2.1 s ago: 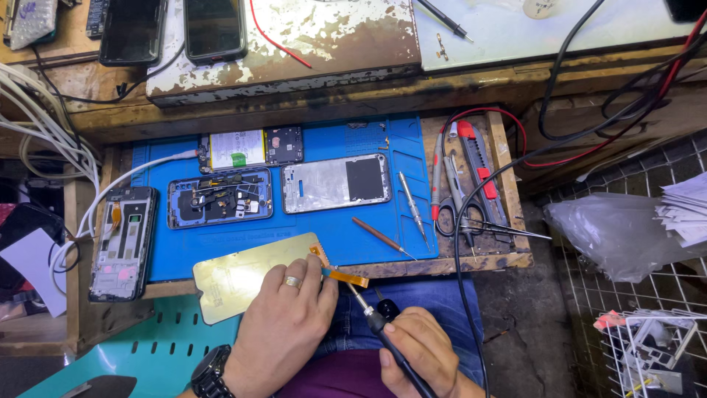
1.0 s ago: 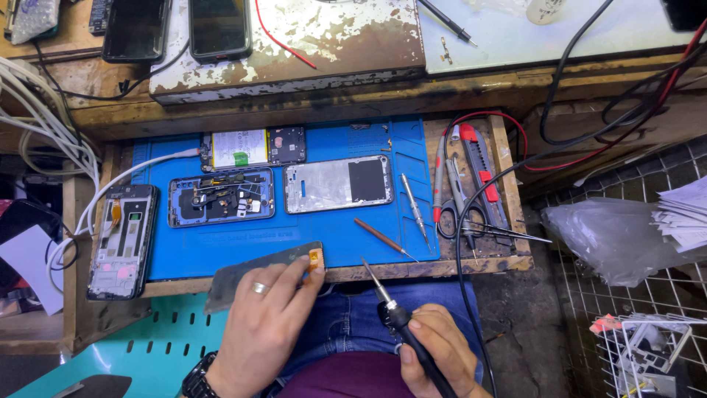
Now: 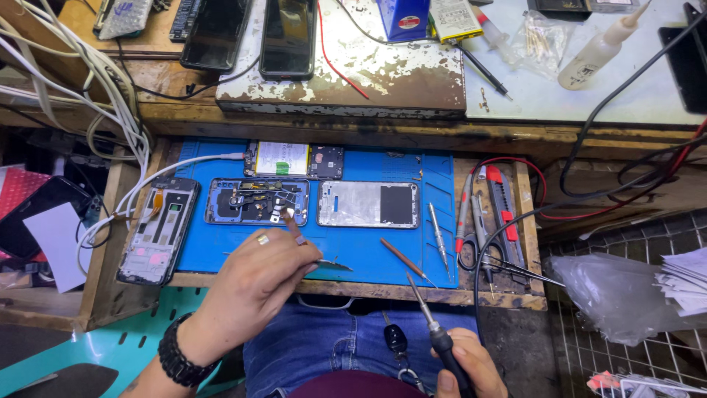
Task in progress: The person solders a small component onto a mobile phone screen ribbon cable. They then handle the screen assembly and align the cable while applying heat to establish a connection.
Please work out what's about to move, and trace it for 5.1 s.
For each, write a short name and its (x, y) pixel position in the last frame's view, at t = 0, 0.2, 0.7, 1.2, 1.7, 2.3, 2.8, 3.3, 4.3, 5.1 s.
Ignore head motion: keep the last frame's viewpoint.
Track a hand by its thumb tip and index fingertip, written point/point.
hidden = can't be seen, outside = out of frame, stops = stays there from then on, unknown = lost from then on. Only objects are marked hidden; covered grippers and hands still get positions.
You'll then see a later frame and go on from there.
phone screen panel with orange ribbon cable: (298, 263) (274, 248) (296, 277) (296, 277) (294, 275) (296, 276) (321, 233) (341, 290) (344, 331) (349, 329)
black-handled soldering iron: (442, 344) (447, 339) (438, 338) (430, 332) (415, 337) (427, 332) (465, 321) (461, 310) (428, 307) (415, 313)
left hand: (314, 268)/(318, 254) (302, 284)/(317, 254) (325, 320)/(335, 295) (325, 321)/(336, 292) (323, 317)/(333, 287) (285, 304)/(293, 280) (296, 230)/(302, 214) (312, 296)/(318, 280) (323, 336)/(324, 327) (325, 336)/(327, 331)
right hand: (444, 368)/(462, 347) (449, 363)/(467, 343) (440, 361)/(456, 339) (433, 359)/(447, 334) (420, 361)/(431, 336) (432, 356)/(446, 333) (471, 348)/(487, 324) (470, 336)/(482, 313) (439, 323)/(446, 304) (429, 323)/(430, 303)

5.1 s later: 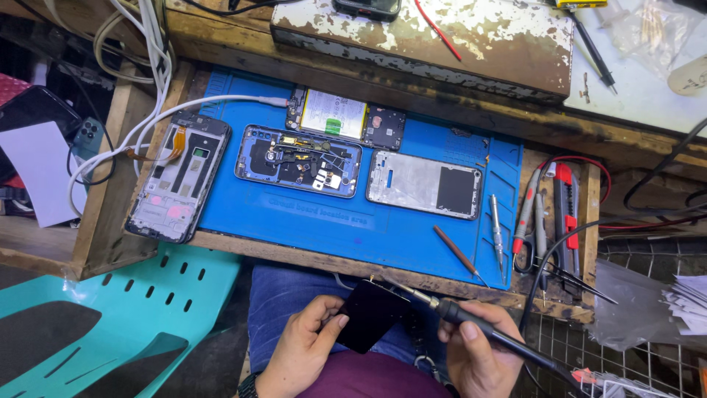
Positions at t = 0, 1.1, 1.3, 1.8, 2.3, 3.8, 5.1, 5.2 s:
phone screen panel with orange ribbon cable: (369, 315) (353, 255) (352, 260) (364, 268) (369, 263) (362, 266) stops
black-handled soldering iron: (453, 313) (479, 311) (478, 313) (479, 318) (466, 323) (451, 321) stops
left hand: (343, 319)/(344, 313) (355, 310)/(374, 269) (356, 308)/(375, 271) (363, 312)/(374, 272) (362, 299)/(372, 273) (365, 313)/(373, 280) stops
right hand: (469, 327)/(470, 305) (486, 333)/(503, 313) (485, 336)/(501, 315) (483, 341)/(500, 320) (469, 340)/(484, 322) (450, 338)/(466, 321) stops

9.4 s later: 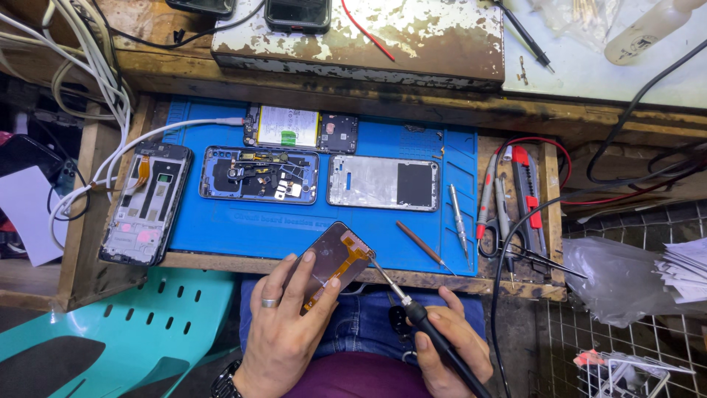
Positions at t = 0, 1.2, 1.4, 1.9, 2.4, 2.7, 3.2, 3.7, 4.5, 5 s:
black-handled soldering iron: (418, 314) (418, 319) (420, 317) (419, 314) (415, 313) (418, 312) (419, 313) (425, 311) (461, 306) (457, 294)
right hand: (418, 333)/(433, 314) (422, 337)/(435, 316) (424, 335)/(437, 313) (421, 332)/(434, 313) (420, 332)/(432, 312) (421, 331)/(433, 311) (421, 332)/(433, 311) (428, 333)/(442, 309) (477, 332)/(483, 303) (456, 324)/(474, 299)

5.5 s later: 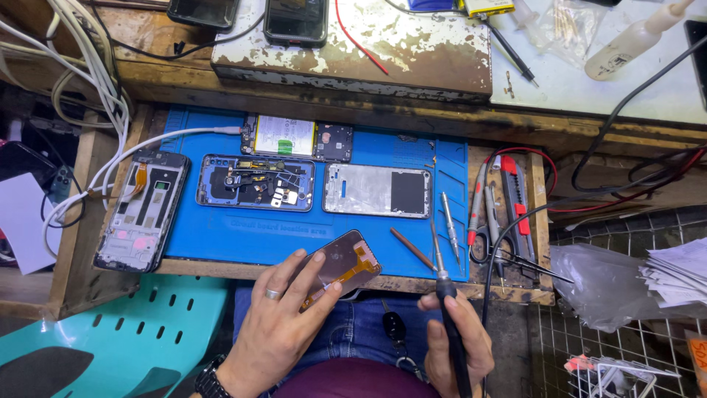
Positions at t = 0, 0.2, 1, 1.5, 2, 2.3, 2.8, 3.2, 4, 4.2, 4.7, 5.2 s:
phone screen panel with orange ribbon cable: (329, 273) (331, 272) (331, 273) (332, 272) (348, 280) (363, 291) (335, 265) (339, 254) (328, 259) (328, 259) (335, 256) (334, 265)
black-handled soldering iron: (446, 291) (455, 279) (415, 275) (434, 289) (470, 299) (453, 278) (524, 283) (498, 311) (557, 368) (549, 370) (458, 308) (394, 291)
black curved tweezers: (537, 269) (537, 269) (537, 269) (537, 269) (537, 269) (537, 269) (537, 269) (537, 269) (575, 260) (527, 166) (295, 233) (296, 266)
left hand: (324, 310)/(335, 285) (323, 311)/(336, 285) (327, 313)/(339, 285) (329, 311)/(339, 285) (349, 324)/(353, 292) (368, 336)/(370, 305) (331, 307)/(340, 276) (347, 301)/(355, 259) (556, 256)/(557, 253) (510, 191)/(522, 186) (307, 256)/(305, 237) (307, 297)/(301, 271)
right hand: (436, 321)/(450, 297) (428, 299)/(437, 285) (393, 292)/(398, 282) (417, 316)/(433, 298) (439, 319)/(452, 306) (396, 308)/(434, 286) (464, 292)/(496, 290) (445, 333)/(483, 327) (482, 397)/(506, 342) outside/(513, 369) (408, 317)/(438, 318) (352, 314)/(374, 296)

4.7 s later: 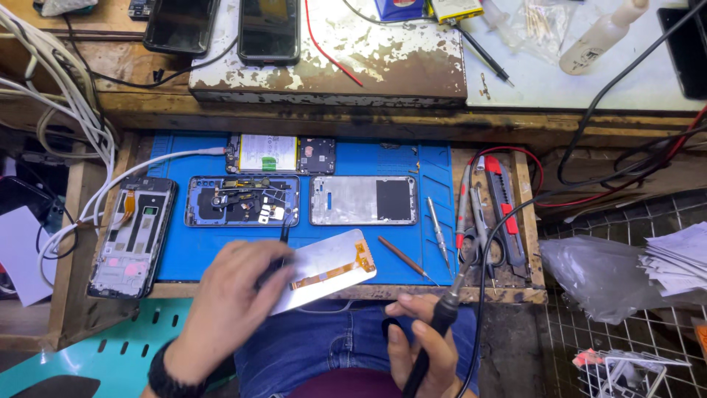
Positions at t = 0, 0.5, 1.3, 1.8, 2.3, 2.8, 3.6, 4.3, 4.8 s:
phone screen panel with orange ribbon cable: (318, 271) (319, 279) (337, 305) (323, 288) (325, 287) (343, 275) (344, 274) (347, 270) (349, 267)
black-handled soldering iron: (444, 315) (381, 301) (390, 271) (351, 250) (359, 260) (370, 246) (371, 257) stops
black curved tweezers: (282, 249) (286, 282) (292, 307) (316, 309) (291, 305) (266, 287) (275, 279) (277, 272) (276, 272)
left hand: (293, 272)/(290, 254) (296, 312)/(288, 287) (316, 339)/(300, 315) (329, 338)/(318, 317) (292, 321)/(285, 302) (259, 298)/(257, 285) (262, 291)/(264, 278) (269, 287)/(271, 264) (269, 289)/(270, 265)
right hand: (397, 327)/(423, 327) (342, 326)/(360, 307) (371, 314)/(370, 291) (356, 298)/(334, 268) (342, 300)/(339, 278) (363, 282)/(351, 261) (351, 290)/(348, 276) stops

